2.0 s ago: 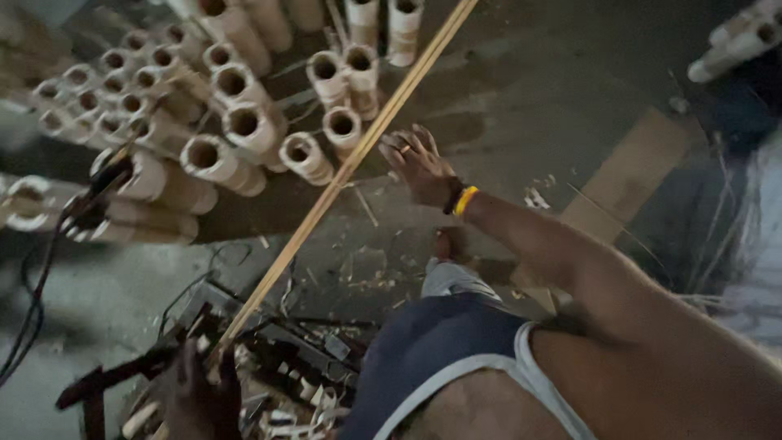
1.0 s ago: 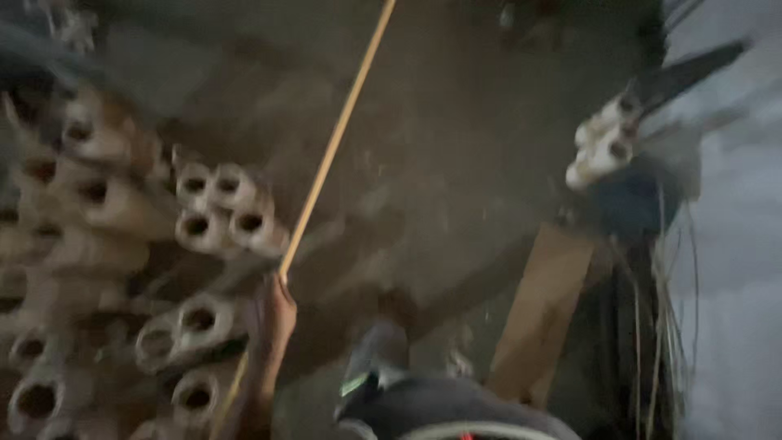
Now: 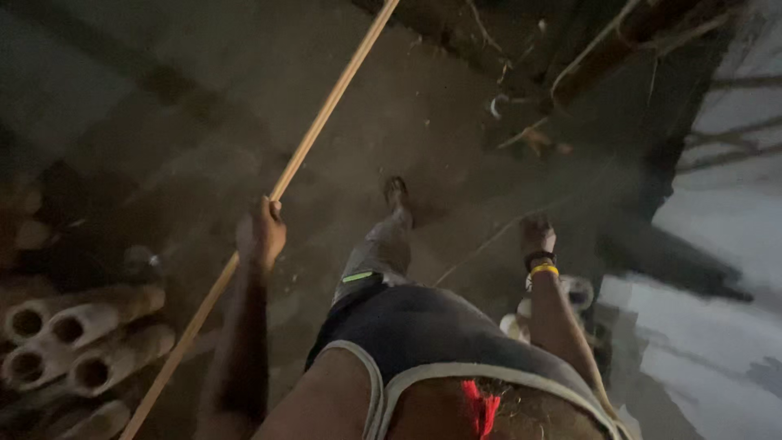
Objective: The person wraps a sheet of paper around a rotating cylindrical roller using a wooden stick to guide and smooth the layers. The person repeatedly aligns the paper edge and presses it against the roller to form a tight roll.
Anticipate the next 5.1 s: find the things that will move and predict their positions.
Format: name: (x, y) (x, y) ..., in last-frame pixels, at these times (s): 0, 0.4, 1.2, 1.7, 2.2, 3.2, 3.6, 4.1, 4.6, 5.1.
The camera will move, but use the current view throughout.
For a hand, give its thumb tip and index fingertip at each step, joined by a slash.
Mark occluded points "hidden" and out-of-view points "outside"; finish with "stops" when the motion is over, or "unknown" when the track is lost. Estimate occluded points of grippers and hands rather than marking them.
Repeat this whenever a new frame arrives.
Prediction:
long tan paper-covered strip: (299, 153) (364, 53) (343, 94) stops
steel wrench: hidden hidden (476, 8) outside outside outside outside outside outside outside
left hand: (277, 207)/(258, 197) (368, 61)/(349, 49) (475, 4)/(458, 9) (401, 110)/(386, 125) outside (428, 72)/(426, 96) (429, 83)/(424, 102) (436, 94)/(431, 109) (426, 102)/(420, 113) (437, 93)/(431, 107)
right hand: (511, 219)/(530, 210) (545, 67)/(561, 59) outside/(498, 10) (550, 0)/(532, 25) outside outside outside outside outside outside

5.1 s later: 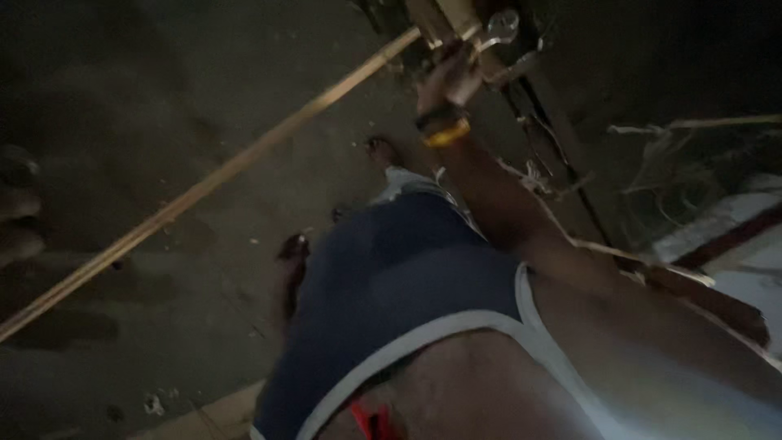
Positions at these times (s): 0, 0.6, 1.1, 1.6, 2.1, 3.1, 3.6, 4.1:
long tan paper-covered strip: (220, 178) (220, 178) (220, 178) (220, 178) (220, 178) (187, 182) outside (36, 106)
steel wrench: (491, 38) (515, 51) (481, 38) (485, 28) hidden hidden hidden hidden
left hand: (304, 232)/(304, 229) (301, 233)/(300, 233) (301, 235)/(301, 236) (312, 234)/(313, 237) (319, 256)/(321, 260) (315, 322)/(327, 323) (175, 435)/(196, 423) outside/(229, 430)
right hand: (459, 22)/(437, 32) (518, 74)/(506, 99) (416, 36)/(416, 43) (420, 18)/(433, 5) (467, 27)/outside (256, 161)/(236, 137) (99, 261)/(93, 243) outside

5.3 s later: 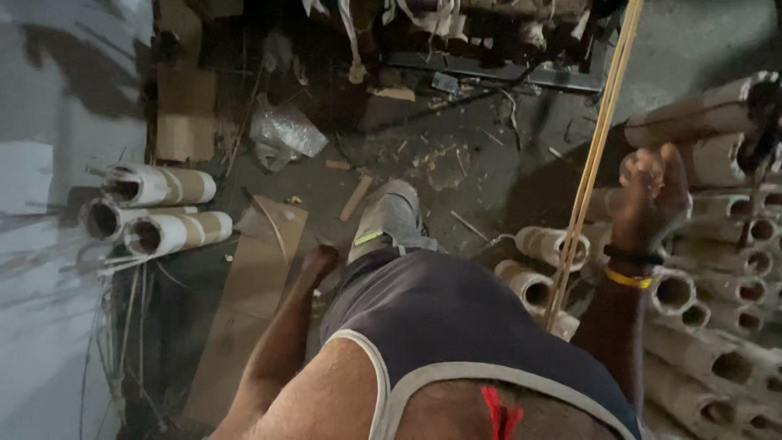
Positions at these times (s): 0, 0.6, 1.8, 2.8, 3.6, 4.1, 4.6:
long tan paper-covered strip: (594, 159) outside outside outside outside outside outside
left hand: (349, 249)/(344, 245) (408, 4)/(399, 13) outside outside outside outside outside
right hand: (644, 168)/(656, 152) outside outside outside outside outside outside

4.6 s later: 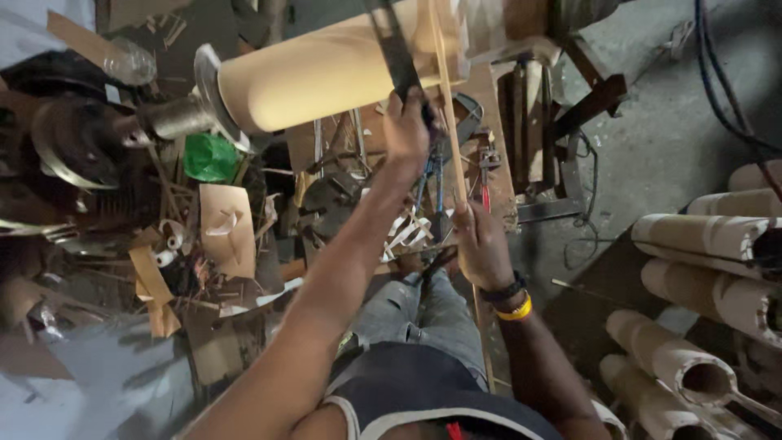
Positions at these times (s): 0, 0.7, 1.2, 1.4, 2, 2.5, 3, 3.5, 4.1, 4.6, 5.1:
long tan paper-covered strip: (457, 165) (455, 164) (454, 153) (458, 145) (457, 149) (457, 156) (455, 152) (455, 145) (452, 155) stops
flat dark metal bar: (396, 51) (423, 59) (413, 73) (425, 50) (424, 44) (402, 59) (416, 54) (422, 39) (412, 53) (416, 39) (414, 48)
left hand: (429, 97)/(434, 96) (430, 110)/(435, 118) (427, 98)/(436, 102) (430, 86)/(438, 90) (431, 92)/(439, 98) (432, 101)/(440, 101) (433, 100)/(435, 98) (429, 86)/(432, 88) (429, 97)/(436, 102) (427, 95)/(433, 95) (416, 84)/(427, 87)
right hand: (460, 204)/(456, 223) (456, 206)/(452, 223) (457, 191)/(456, 209) (458, 182)/(460, 203) (458, 186)/(459, 206) (456, 195)/(457, 211) (455, 193)/(459, 212) (454, 181)/(455, 201) (454, 192)/(453, 209) (451, 195)/(452, 214) (449, 201)/(449, 208)

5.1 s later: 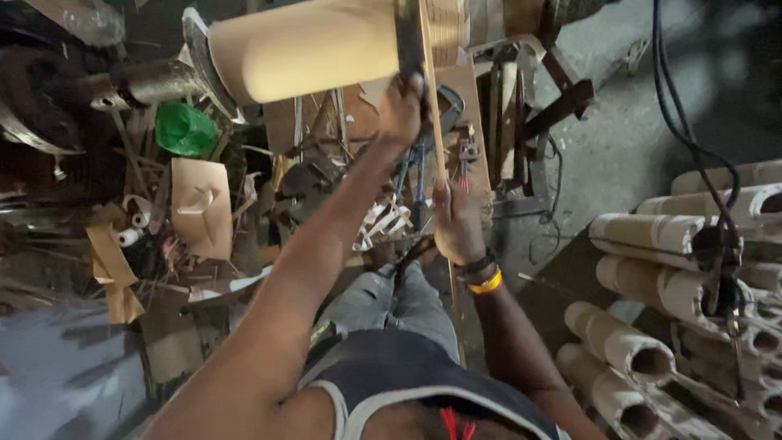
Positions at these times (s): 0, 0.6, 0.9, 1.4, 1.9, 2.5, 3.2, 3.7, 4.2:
long tan paper-covered strip: (439, 147) (424, 160) (415, 173) (424, 167) (427, 147) (432, 145) (442, 140) (442, 173) (442, 173)
flat dark metal bar: (408, 37) (369, 42) (373, 51) (382, 73) (379, 65) (410, 56) (402, 52) (411, 87) hidden
paper-covered cylindrical roller: (336, 46) (336, 46) (336, 46) (336, 46) (336, 46) (336, 46) (336, 46) (336, 46) (341, 62)
left hand: (409, 72)/(419, 77) (382, 95)/(384, 96) (384, 90)/(393, 95) (387, 111)/(390, 107) (400, 101)/(405, 108) (420, 99)/(424, 108) (421, 95)/(428, 103) (406, 142)/(412, 148) (367, 213)/(360, 207)
right hand: (439, 188)/(436, 196) (418, 196)/(410, 204) (409, 209)/(404, 215) (419, 195)/(413, 208) (427, 174)/(424, 191) (438, 172)/(435, 192) (453, 165)/(441, 186) (553, 46)/(562, 76) (547, 8)/(558, 14)

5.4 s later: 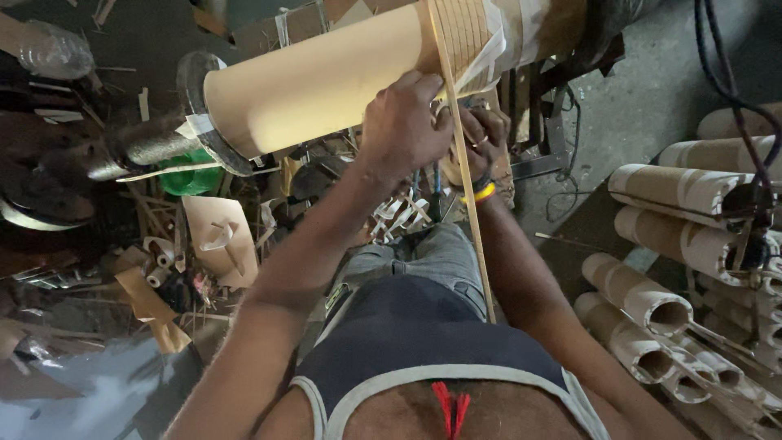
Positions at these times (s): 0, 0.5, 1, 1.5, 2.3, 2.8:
long tan paper-covered strip: (468, 183) (468, 183) (468, 183) (468, 183) (468, 183) (473, 167)
left hand: (444, 111)/(436, 94) (453, 120)/(444, 108) (429, 78)/(425, 81) (433, 77)/(418, 88) (450, 81)/(464, 67) (460, 72)/(451, 71)
right hand: (444, 126)/(450, 112) (458, 142)/(462, 130) (469, 146)/(473, 135) (439, 116)/(465, 85) (459, 83)/(464, 81) (478, 112)/(448, 130)

